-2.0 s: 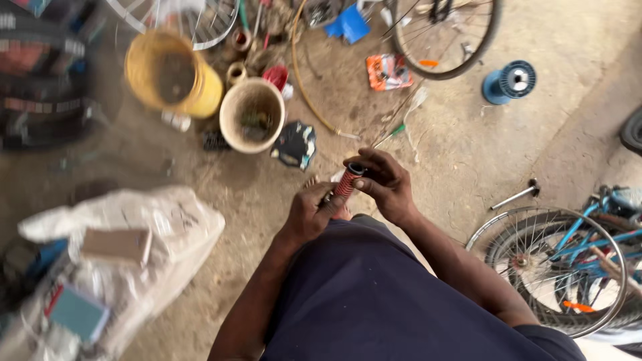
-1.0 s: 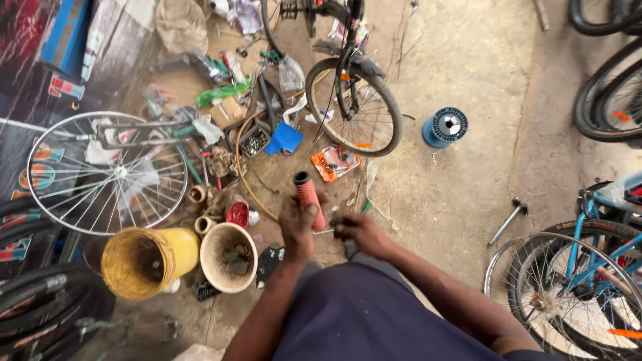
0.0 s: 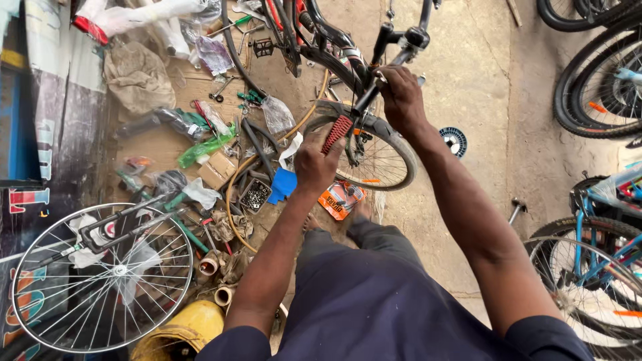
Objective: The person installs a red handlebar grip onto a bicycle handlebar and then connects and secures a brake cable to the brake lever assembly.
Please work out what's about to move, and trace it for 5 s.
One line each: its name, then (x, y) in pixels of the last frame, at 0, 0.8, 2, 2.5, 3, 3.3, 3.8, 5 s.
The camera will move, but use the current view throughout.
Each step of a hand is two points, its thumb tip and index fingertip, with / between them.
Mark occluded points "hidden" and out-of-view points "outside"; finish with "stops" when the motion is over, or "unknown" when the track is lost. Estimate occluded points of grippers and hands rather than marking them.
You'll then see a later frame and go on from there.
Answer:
red ribbed handlebar grip: (336, 134) (329, 133) (344, 125) (336, 93) (337, 105) (337, 105) (362, 101) (343, 121)
black and red bicycle: (346, 62) (351, 60) (340, 77) (348, 65) (346, 54) (337, 59) (354, 59) (331, 64)
small silver wrench: (381, 77) (347, 86) hidden hidden (380, 62) (386, 57) hidden (381, 68)
left hand: (344, 140)/(330, 124) (326, 133)/(321, 131) (344, 159)/(327, 104) (318, 101)/(305, 75) (227, 87)/(237, 67) (260, 69)/(279, 54) (340, 102)/(332, 63) (300, 100)/(328, 106)
right hand: (378, 80)/(375, 73) (353, 90)/(356, 89) (374, 86)/(372, 90) (377, 69)/(369, 70) (368, 71)/(362, 66) (372, 71)/(365, 69) (371, 82)/(371, 84) (374, 73)/(368, 70)

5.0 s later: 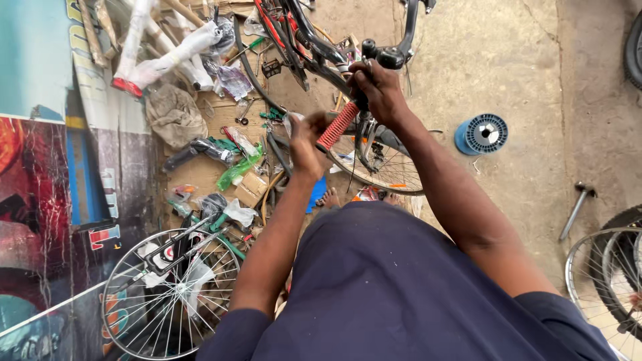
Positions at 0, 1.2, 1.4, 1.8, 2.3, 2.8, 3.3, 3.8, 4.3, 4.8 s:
red ribbed handlebar grip: (338, 126) (367, 110) (376, 97) (367, 105) (334, 100) (336, 102) (327, 128) (351, 119) (354, 102) (357, 102)
black and red bicycle: (329, 60) (343, 49) (336, 43) (348, 36) (335, 34) (335, 36) (325, 25) (340, 16) (347, 7) (344, 5)
small silver wrench: (365, 64) (459, 54) (453, 87) (403, 151) hidden hidden hidden hidden hidden hidden
left hand: (292, 116)/(323, 113) (360, 128)/(359, 114) (376, 110)/(368, 84) (371, 121)/(364, 83) (341, 117)/(336, 85) (349, 103)/(344, 97) (365, 99)/(358, 95) (388, 85)/(372, 97) (391, 70)/(381, 78) (389, 69)/(380, 75)
right hand: (359, 71)/(353, 69) (449, 47)/(435, 44) (471, 74)/(459, 69) (417, 133)/(406, 130) (382, 81)/(370, 81) (373, 114)/(369, 113) (366, 116)/(358, 117) (391, 102)/(382, 107) (383, 95)/(379, 94) (386, 92)/(382, 95)

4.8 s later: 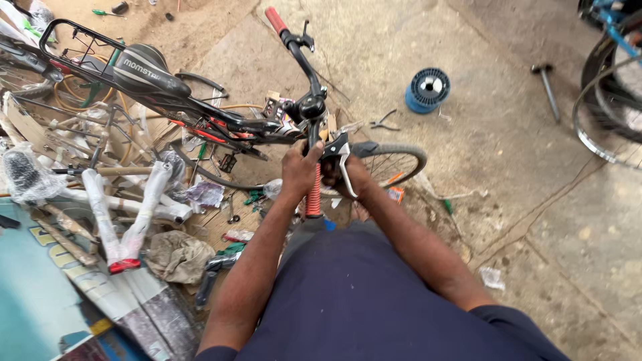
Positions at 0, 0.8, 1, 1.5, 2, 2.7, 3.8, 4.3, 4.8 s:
red ribbed handlebar grip: (314, 191) (326, 197) (326, 196) (325, 197) (321, 196) (321, 198) (321, 208) (306, 219) (295, 215)
black and red bicycle: (251, 128) (257, 132) (259, 131) (259, 133) (260, 130) (261, 131) (253, 131) (253, 141) (254, 151)
left hand: (319, 146)/(318, 151) (330, 143)/(328, 151) (335, 150)/(332, 156) (332, 150)/(331, 153) (328, 150)/(327, 152) (328, 150)/(326, 155) (328, 164)/(331, 169) (322, 173)/(320, 173) (312, 171)/(312, 168)
right hand: (333, 156)/(332, 162) (345, 159)/(336, 164) (343, 162)/(337, 165) (333, 162)/(326, 173) (336, 178)/(327, 178) (340, 175)/(335, 183) (359, 186)/(355, 181) (317, 211)/(317, 198) (290, 215)/(308, 197)

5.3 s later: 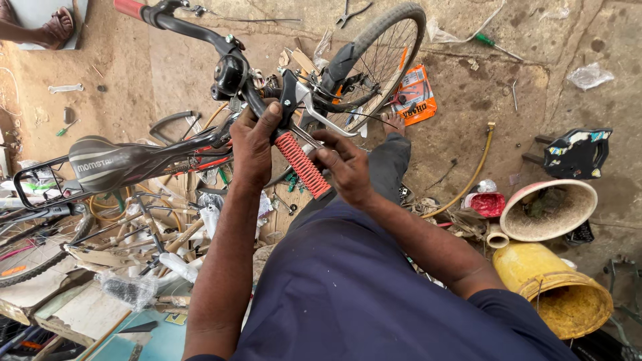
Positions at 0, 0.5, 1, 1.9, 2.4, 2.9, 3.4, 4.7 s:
red ribbed handlebar grip: (302, 164) (297, 162) (299, 164) (336, 151) (333, 156) (331, 160) (333, 153) hidden
black and red bicycle: (216, 140) (215, 139) (204, 141) (228, 107) (245, 59) (248, 71) stops
small silver wrench: (307, 137) hidden hidden (364, 50) hidden hidden hidden hidden
left hand: (275, 106)/(278, 102) (270, 104)/(274, 101) (271, 108)/(271, 100) (308, 105)/(318, 105) (310, 90)/(304, 83) (316, 89)/(316, 89) (316, 81)/(314, 81) (303, 80)/(302, 79)
right hand: (320, 155)/(313, 136) (270, 172)/(270, 169) (306, 164)/(302, 139) (352, 72)/(346, 65) (330, 84)/(324, 95) (358, 99)/(356, 106) (342, 117)/(335, 112) (359, 94)/(352, 98)

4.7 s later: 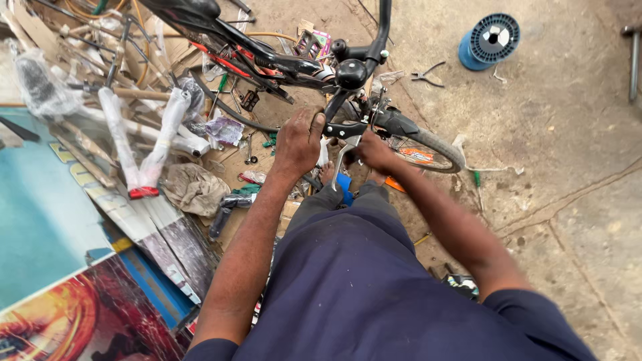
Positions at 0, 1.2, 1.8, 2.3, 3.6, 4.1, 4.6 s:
black and red bicycle: (291, 66) (284, 70) (282, 73) (278, 69) (283, 66) (285, 68) (286, 71)
left hand: (320, 114)/(319, 108) (313, 126)/(307, 113) (319, 123)/(311, 119) (312, 122)/(307, 108) (326, 119)/(319, 115) (325, 117)/(315, 110) (321, 121)/(311, 110)
right hand: (341, 146)/(335, 143) (344, 152)/(338, 147) (360, 144)/(340, 120) (335, 140)/(336, 142) (340, 129)/(333, 129) (340, 108)/(339, 113) (350, 141)/(337, 128)

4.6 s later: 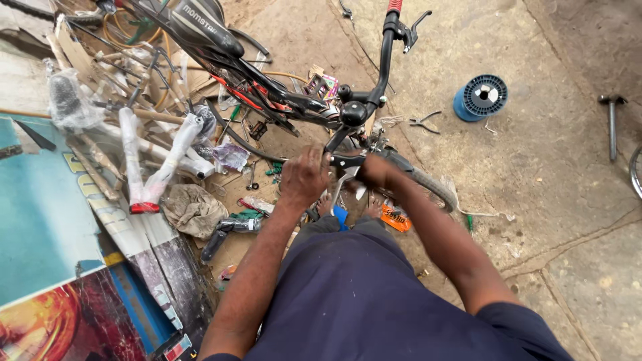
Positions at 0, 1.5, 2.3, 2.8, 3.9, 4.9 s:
black and red bicycle: (301, 106) (301, 100) (293, 101) (293, 100) (283, 105) (296, 103)
right hand: (348, 176)/(337, 163) (338, 167)/(332, 166) (340, 162)/(333, 159) (333, 163)/(327, 165) (343, 163)/(336, 163) (338, 163)/(328, 161)

